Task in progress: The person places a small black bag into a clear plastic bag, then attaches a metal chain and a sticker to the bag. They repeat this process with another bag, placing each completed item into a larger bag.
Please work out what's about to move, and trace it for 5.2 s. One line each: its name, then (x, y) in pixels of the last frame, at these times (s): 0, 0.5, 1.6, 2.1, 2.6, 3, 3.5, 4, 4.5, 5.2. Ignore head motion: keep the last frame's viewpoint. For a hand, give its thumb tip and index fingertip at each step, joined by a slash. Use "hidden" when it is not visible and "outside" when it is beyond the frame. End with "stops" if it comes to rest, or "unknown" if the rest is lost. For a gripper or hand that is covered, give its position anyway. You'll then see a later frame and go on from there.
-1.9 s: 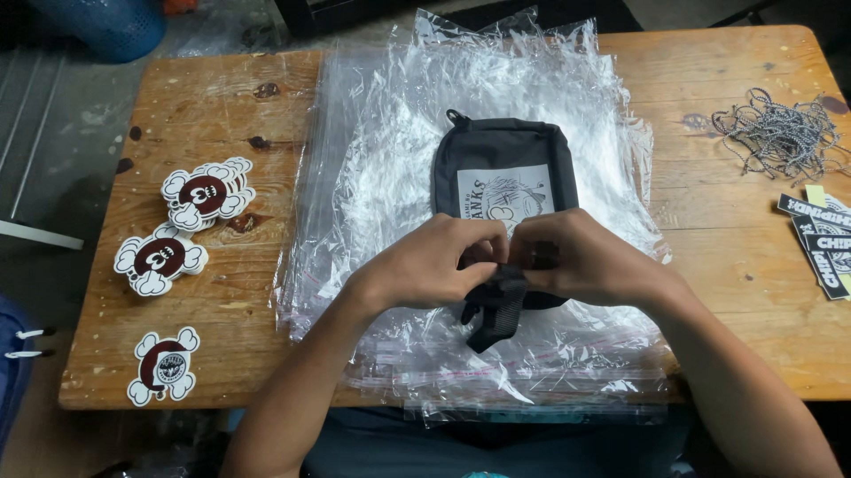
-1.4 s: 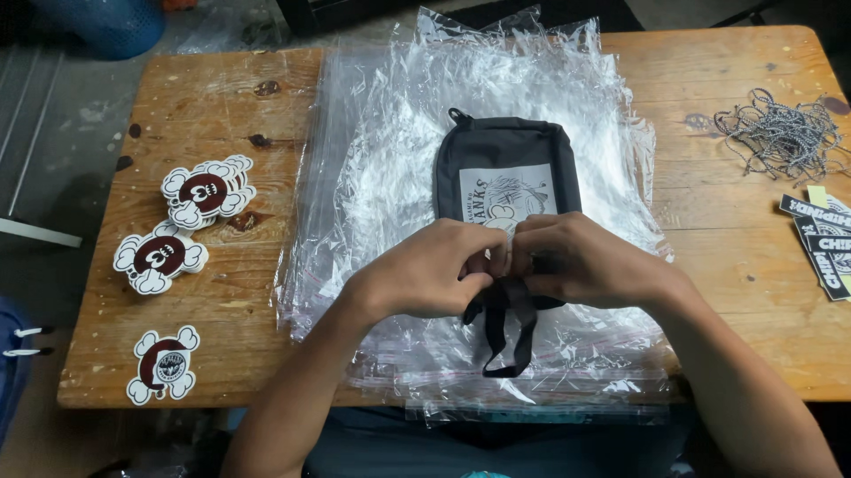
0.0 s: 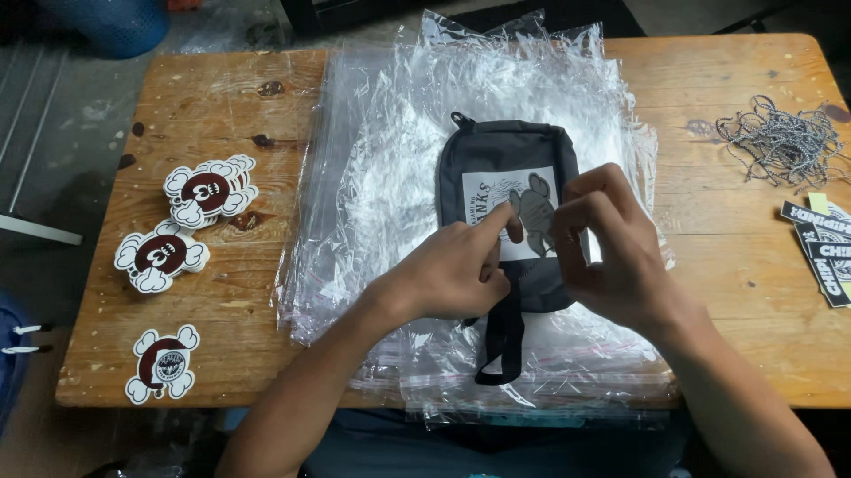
skull-and-crossbones tag with cord: (535, 215) (537, 233) (530, 236) (510, 218) (515, 218) (512, 226) (515, 237) (518, 251) stops
left hand: (504, 280)/(518, 247) (510, 273)/(517, 255) (503, 264)/(501, 266) (496, 263)/(501, 264) (493, 263)/(505, 266) (505, 274)/(517, 280) (510, 237)/(523, 240) (523, 229)/(523, 226) (511, 220)/(494, 206) (511, 233)/(506, 217)
right hand: (565, 226)/(560, 229) (521, 251)/(511, 222) (518, 254)/(506, 223) (529, 290)/(516, 275) (519, 293)/(519, 288) (540, 273)/(529, 270) (523, 231)/(518, 218) (516, 226)/(513, 216) (505, 229)/(503, 224) (525, 256)/(517, 252)

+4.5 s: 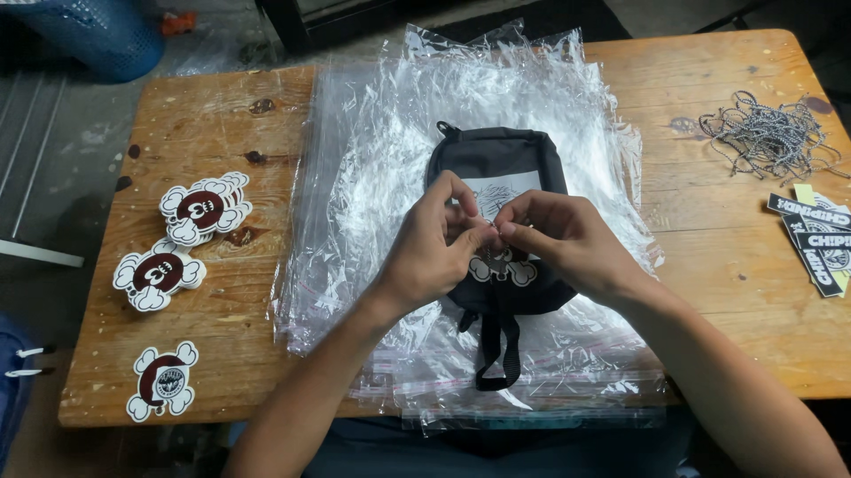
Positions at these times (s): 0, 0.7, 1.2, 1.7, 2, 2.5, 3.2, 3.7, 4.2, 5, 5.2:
left hand: (494, 225)/(477, 212) (495, 238)/(489, 222) (498, 234)/(510, 232) (483, 232)/(486, 247) (491, 237)/(500, 249) (504, 241)/(508, 243) (499, 234)/(497, 244) (503, 241)/(502, 245) (493, 229)/(498, 236) stops
right hand: (489, 234)/(487, 229) (508, 260)/(501, 256) (498, 241)/(498, 232) (514, 241)/(516, 239) (511, 256)/(520, 262) (511, 234)/(507, 253) (502, 235)/(500, 236) (510, 248)/(504, 243) (505, 242)/(500, 235) (511, 236)/(501, 224) (516, 241)/(503, 234)

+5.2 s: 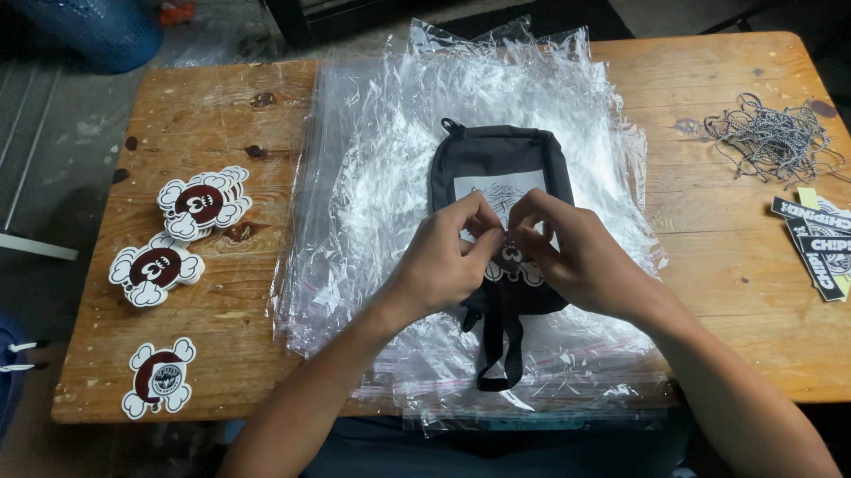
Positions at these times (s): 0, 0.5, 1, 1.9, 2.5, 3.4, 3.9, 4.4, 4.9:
small black pouch with white print: (501, 219) (501, 219) (501, 219) (517, 183) (618, 294) (679, 400) (663, 346) (565, 217) (547, 178)
skull-and-crossbones tag with cord: (511, 256) (505, 259) (497, 231) (510, 176) (597, 277) (680, 388) (643, 330) (549, 213) (533, 168)
clear plastic bag: (487, 235) (487, 235) (487, 235) (487, 235) (487, 235) (483, 234) (495, 237) (514, 240) (495, 241)
left hand: (497, 233)/(501, 230) (480, 247)/(496, 254) (467, 224)/(465, 225) (490, 192)/(407, 166) (495, 300)/(474, 285) (500, 295)/(493, 306) (545, 315)/(543, 318) (563, 338)/(560, 345) (509, 359)/(506, 358)
right hand: (521, 241)/(508, 233) (514, 255)/(506, 255) (520, 268)/(496, 244) (604, 221)/(629, 126) (676, 372)/(672, 334) (816, 468)/(787, 446) (765, 407)/(757, 407) (618, 308)/(621, 279) (569, 261)/(558, 272)

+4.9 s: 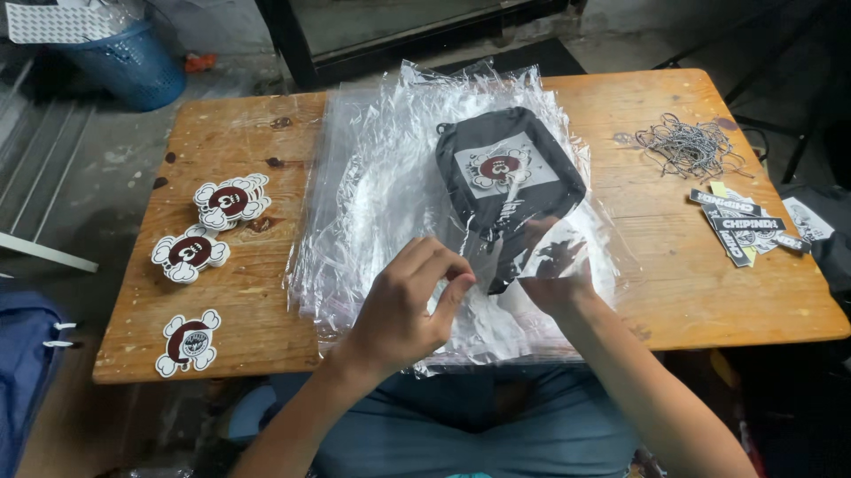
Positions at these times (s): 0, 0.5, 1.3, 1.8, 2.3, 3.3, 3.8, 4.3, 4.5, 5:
skull-and-crossbones tag with cord: (500, 169) (503, 177) (508, 184) stops
black CHIPINDI sticker: (751, 224) (751, 224) (751, 224) (751, 224) (751, 224) (751, 224) (795, 239) (762, 233) (757, 237) (822, 197)
left hand: (473, 275)/(472, 278) (421, 331)/(411, 293) (405, 318)/(406, 319) (409, 335)/(406, 322) (486, 247)/(476, 200) (488, 236)/(487, 200) (486, 236)/(488, 203) (491, 238)/(489, 205) (496, 243)/(493, 204) (483, 315)/(489, 260)
right hand: (525, 228)/(515, 232) (512, 242)/(519, 237) (542, 295)/(558, 249) (562, 294)/(537, 270) (521, 226)/(527, 191) (732, 237)/(755, 223) (735, 230)/(744, 235) (753, 224)/(752, 225) (756, 238)/(754, 232) (841, 209)/(834, 202)

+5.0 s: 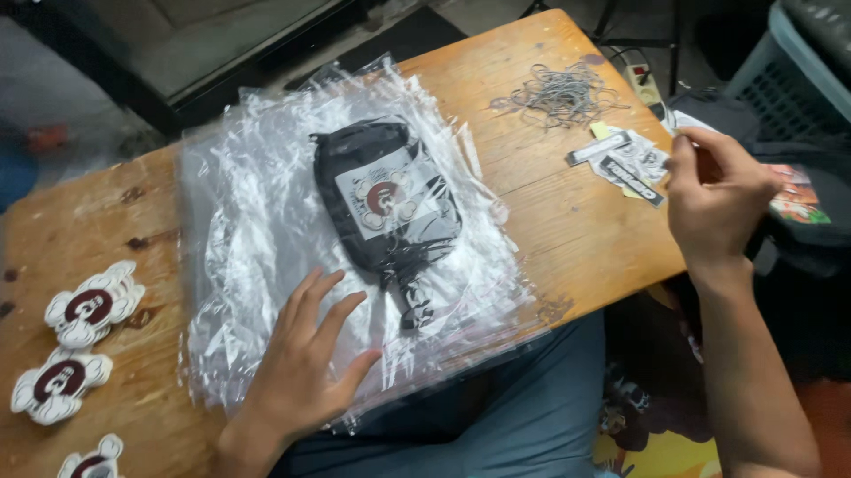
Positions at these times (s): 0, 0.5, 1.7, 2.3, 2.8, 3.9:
clear plastic bag: (356, 236) (356, 236) (340, 243) (348, 246) (348, 246) (344, 215)
black CHIPINDI sticker: (672, 126) (469, 296) (374, 175) (358, 176) stops
left hand: (378, 355)/(364, 297) (399, 371)/(371, 331) (373, 314)/(372, 315) (341, 366)/(348, 316) (299, 403)/(320, 370) (268, 316)/(277, 323)
right hand: (686, 138)/(678, 132) (507, 321)/(505, 308) (328, 252)/(360, 197) (402, 356)/(450, 361) (518, 293)/(504, 275) (487, 210)/(477, 211)

